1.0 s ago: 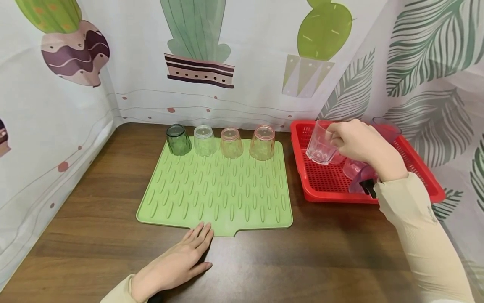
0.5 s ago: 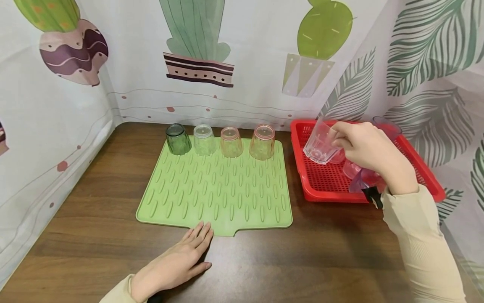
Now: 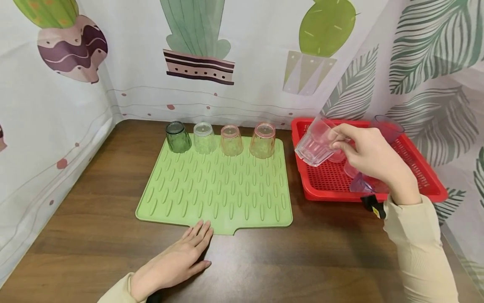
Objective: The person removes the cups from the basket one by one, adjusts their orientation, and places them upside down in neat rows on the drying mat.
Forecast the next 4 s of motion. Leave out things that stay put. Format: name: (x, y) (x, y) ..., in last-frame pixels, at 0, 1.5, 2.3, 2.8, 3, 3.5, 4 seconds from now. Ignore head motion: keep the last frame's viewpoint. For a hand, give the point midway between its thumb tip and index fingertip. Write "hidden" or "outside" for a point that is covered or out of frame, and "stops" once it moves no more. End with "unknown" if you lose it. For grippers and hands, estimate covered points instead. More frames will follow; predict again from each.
clear faceted glass: (317, 141) (289, 154) (277, 159) (271, 165) (269, 167) (259, 173) (246, 177)
left hand: (207, 243) (207, 242) (236, 181) (257, 167) (256, 171) (247, 168) (240, 168)
right hand: (328, 144) (301, 160) (291, 163) (287, 167) (285, 170) (297, 174) (301, 181)

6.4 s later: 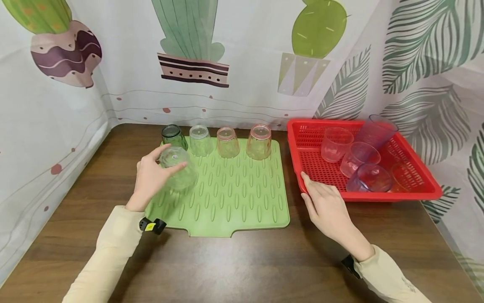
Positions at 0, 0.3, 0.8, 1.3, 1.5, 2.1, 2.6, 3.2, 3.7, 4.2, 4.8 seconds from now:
clear faceted glass: (178, 168) (172, 164) (168, 161) stops
blue translucent tumbler: (369, 179) (369, 179) (369, 179) (369, 179) (369, 179) (369, 179) (369, 179) (369, 179) (369, 179) (360, 177) (358, 176)
left hand: (175, 153) (168, 148) (164, 145) (162, 145) (162, 146) (157, 153) (169, 179) (199, 219) (205, 235) stops

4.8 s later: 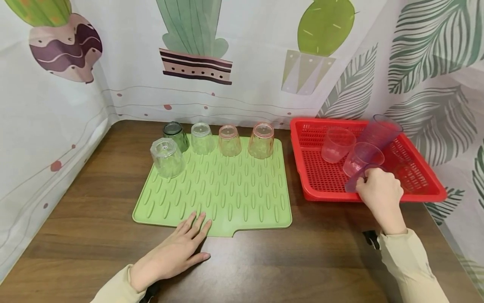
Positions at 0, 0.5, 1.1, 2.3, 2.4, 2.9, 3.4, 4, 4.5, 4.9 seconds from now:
blue translucent tumbler: (363, 177) (359, 175) (353, 168) (343, 158) (342, 157) (338, 157) (328, 160) (313, 165) (300, 170) (295, 173)
right hand: (360, 183) (358, 180) (354, 165) (353, 160) (353, 160) (349, 162) (340, 165) (325, 168) (315, 172) (309, 174)

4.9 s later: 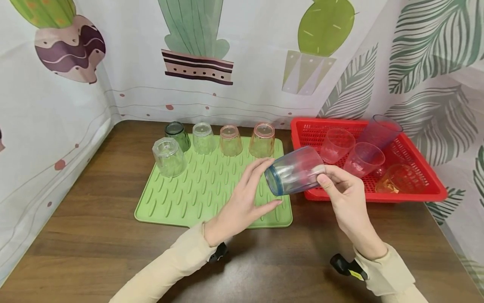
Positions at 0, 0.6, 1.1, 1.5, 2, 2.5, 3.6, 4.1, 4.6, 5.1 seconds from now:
blue translucent tumbler: (295, 171) (275, 175) (251, 180) (234, 175) (219, 168) (209, 163) (203, 155) stops
left hand: (273, 181) (260, 179) (243, 174) (230, 168) (216, 159) (206, 151) (200, 142) (200, 143) (198, 144) (196, 157)
right hand: (309, 173) (299, 180) (301, 182) (297, 186) stops

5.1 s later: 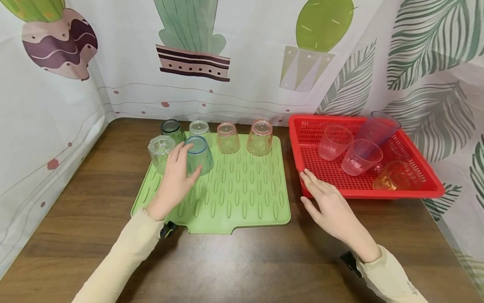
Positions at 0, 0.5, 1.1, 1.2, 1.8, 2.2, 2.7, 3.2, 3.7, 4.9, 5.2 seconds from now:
left hand: (192, 156) (204, 202) (208, 228) (209, 229) (209, 231) (209, 231) (207, 227) stops
right hand: (295, 186) (299, 181) (339, 146) (344, 141) (331, 132) (324, 138) (323, 143) (325, 140) (328, 135) (340, 132) (342, 133)

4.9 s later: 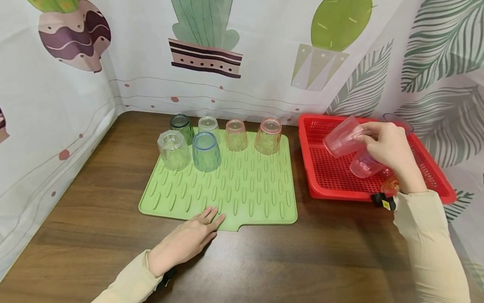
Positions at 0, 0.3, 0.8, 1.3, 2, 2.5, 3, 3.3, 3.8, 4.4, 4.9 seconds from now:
tall pink translucent tumbler: (344, 137) (345, 138) (348, 141) (348, 144) (340, 149) (332, 154) (324, 160) (319, 163) (309, 166) (302, 175) (297, 182)
left hand: (215, 223) (215, 223) (215, 223) (215, 223) (215, 223) (216, 224) (218, 225) (228, 210) (269, 183) (284, 184) (284, 187)
right hand: (351, 133) (354, 135) (357, 139) (358, 143) (351, 150) (344, 156) (336, 162) (330, 166) (323, 170) (316, 177) (312, 184)

